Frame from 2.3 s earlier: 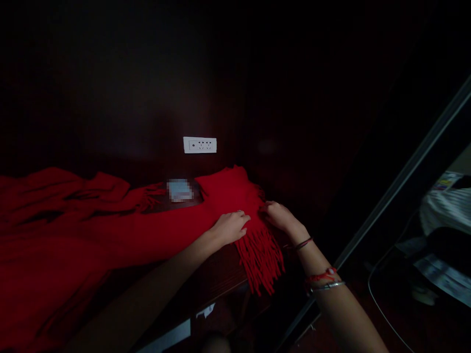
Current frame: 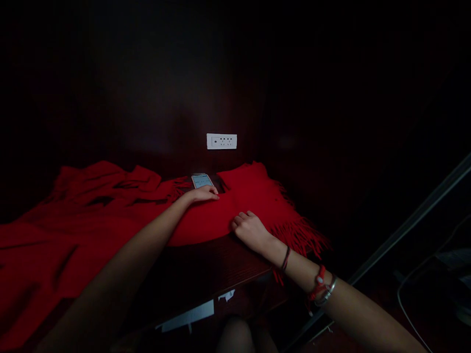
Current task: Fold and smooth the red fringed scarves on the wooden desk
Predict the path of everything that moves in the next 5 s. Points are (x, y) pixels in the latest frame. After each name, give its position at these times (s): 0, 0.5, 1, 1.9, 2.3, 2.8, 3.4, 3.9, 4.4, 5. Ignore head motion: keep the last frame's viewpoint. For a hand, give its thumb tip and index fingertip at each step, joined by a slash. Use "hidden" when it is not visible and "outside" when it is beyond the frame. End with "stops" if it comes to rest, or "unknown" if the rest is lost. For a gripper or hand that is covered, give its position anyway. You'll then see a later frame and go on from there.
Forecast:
red fringed scarf: (208, 220) (216, 208) (205, 219) (246, 206) (254, 216) (247, 215) (241, 213) (231, 210) stops
left hand: (219, 200)/(217, 200) (225, 184)/(226, 182) (222, 196)/(218, 196) (266, 169)/(268, 166) (274, 176)/(276, 176) (268, 182)/(268, 178) (236, 219)/(237, 209) (220, 219)/(223, 218) (220, 225)/(222, 222) (213, 208)/(216, 211)
right hand: (236, 228)/(235, 228) (247, 213)/(243, 211) (233, 230)/(232, 230) (291, 199)/(281, 195) (295, 206)/(286, 201) (297, 208)/(286, 203) (262, 217)/(252, 213) (263, 220)/(255, 214) (267, 216)/(261, 218) (265, 222)/(256, 216)

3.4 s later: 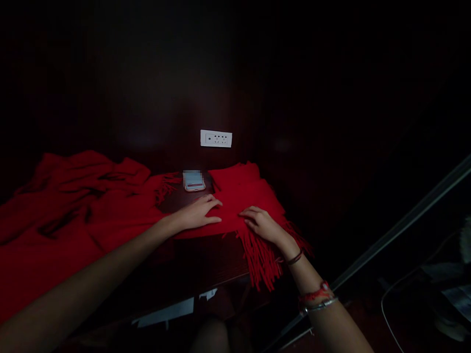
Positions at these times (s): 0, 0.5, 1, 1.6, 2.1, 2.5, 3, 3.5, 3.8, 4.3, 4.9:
red fringed scarf: (227, 213) (216, 210) (216, 210) (216, 212) (188, 217) (188, 216) (195, 206) (181, 194) (182, 215) (184, 215) (180, 214)
left hand: (220, 219)/(223, 208) (204, 217)/(207, 217) (204, 224)/(206, 221) (198, 206)/(201, 209) (226, 229)/(232, 208) (231, 217)/(239, 208) (154, 208)/(162, 201) (38, 137)/(38, 135) (78, 183)/(81, 175) (224, 227)/(229, 221) (217, 219)/(222, 221)
right hand: (247, 219)/(238, 214) (247, 222)/(241, 215) (253, 217)/(246, 220) (250, 224)/(241, 217) (253, 215)/(249, 208) (254, 213)/(251, 213) (255, 214)/(251, 216) (256, 215)/(250, 218) (253, 217)/(249, 220) stops

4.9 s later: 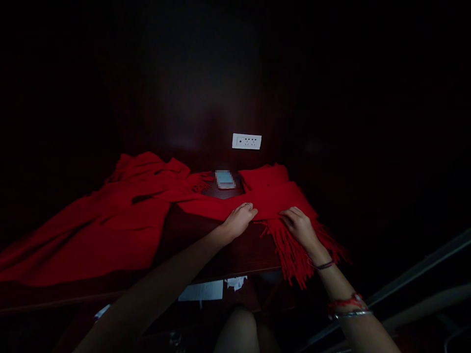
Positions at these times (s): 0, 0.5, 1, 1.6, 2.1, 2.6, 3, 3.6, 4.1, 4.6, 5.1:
red fringed scarf: (217, 208) (220, 209) (222, 211) (221, 209) (222, 209) (244, 213) (239, 212) (240, 202) (251, 204) (253, 198) (238, 203)
left hand: (250, 215)/(253, 218) (250, 215)/(254, 219) (251, 221)/(255, 221) (249, 220)/(254, 221) (251, 225)/(251, 224) (240, 198)/(239, 196) (241, 194)/(240, 196) (241, 180)/(238, 183) (245, 214)/(249, 204) (242, 214)/(254, 205) (279, 215)/(279, 209)
right hand: (282, 216)/(277, 216) (282, 217)/(278, 218) (281, 218)/(277, 220) (278, 220)/(274, 219) (277, 222)/(274, 220) (272, 187)/(267, 185) (276, 184)/(275, 185) (279, 177)/(278, 178) (281, 186)/(279, 182) (288, 211)/(284, 207) (291, 199)/(287, 198)

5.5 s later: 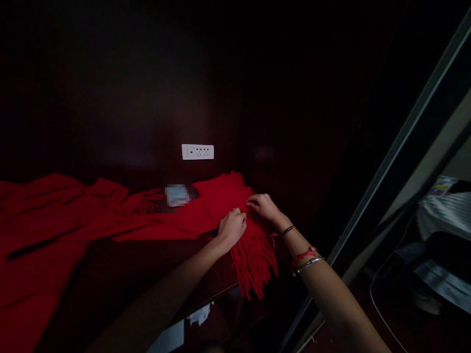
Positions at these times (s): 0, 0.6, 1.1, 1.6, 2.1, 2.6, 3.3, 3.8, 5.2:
red fringed scarf: (193, 222) (190, 218) (185, 215) (187, 216) (188, 215) (190, 218) (195, 221) (197, 219) (178, 225)
left hand: (244, 222)/(244, 223) (223, 213)/(229, 207) (218, 206)/(225, 203) (214, 221)/(228, 217) (220, 226)/(234, 227) (221, 239)/(229, 227) (183, 229)/(192, 226) (178, 229)/(192, 221) (213, 227)/(219, 221)
right hand: (247, 204)/(244, 204) (262, 212)/(259, 203) (265, 211)/(258, 201) (268, 217)/(260, 217) (266, 212)/(256, 208) (249, 217)/(246, 210) (223, 232)/(217, 221) (230, 225)/(224, 223) (231, 218)/(227, 218)

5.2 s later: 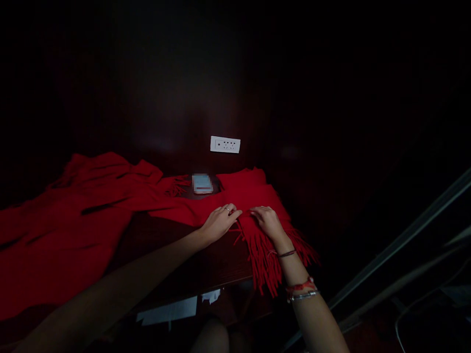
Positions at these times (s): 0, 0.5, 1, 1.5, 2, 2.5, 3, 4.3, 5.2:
red fringed scarf: (202, 211) (199, 211) (201, 211) (211, 220) (214, 219) (199, 209) (194, 210) (185, 209) (191, 209)
left hand: (233, 218)/(240, 213) (234, 217)/(235, 218) (237, 219)/(238, 216) (225, 209)/(224, 207) (239, 207)/(245, 198) (228, 234)/(229, 221) (223, 225)/(225, 218) (217, 216)/(223, 212) (221, 220)/(222, 216)
right hand: (252, 213)/(247, 212) (245, 217)/(244, 217) (242, 219)/(240, 217) (243, 223)/(241, 223) (245, 224)/(242, 225) (245, 221)/(242, 221) (249, 212)/(248, 215) (235, 217)/(232, 214) (235, 216)/(236, 220)

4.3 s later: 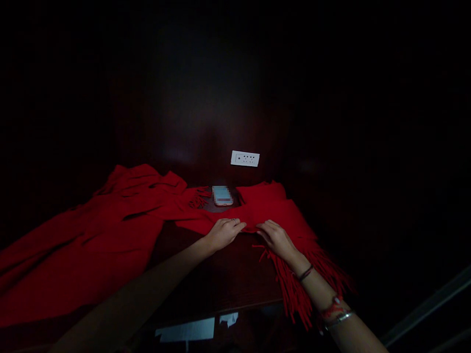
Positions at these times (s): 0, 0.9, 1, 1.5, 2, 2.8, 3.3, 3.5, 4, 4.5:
red fringed scarf: (210, 221) (215, 221) (215, 220) (217, 219) (234, 222) (221, 230) (217, 228) (218, 230) (232, 231) (224, 230)
left hand: (240, 230)/(245, 226) (245, 234)/(245, 230) (244, 232)/(244, 232) (241, 234)/(240, 233) (216, 228)/(225, 230) (197, 233)/(197, 233) unknown
right hand: (259, 232)/(255, 229) (258, 231)/(259, 236) (258, 231)/(259, 234) (267, 235)/(264, 232) (275, 237)/(273, 236) (275, 239)/(272, 237) stops

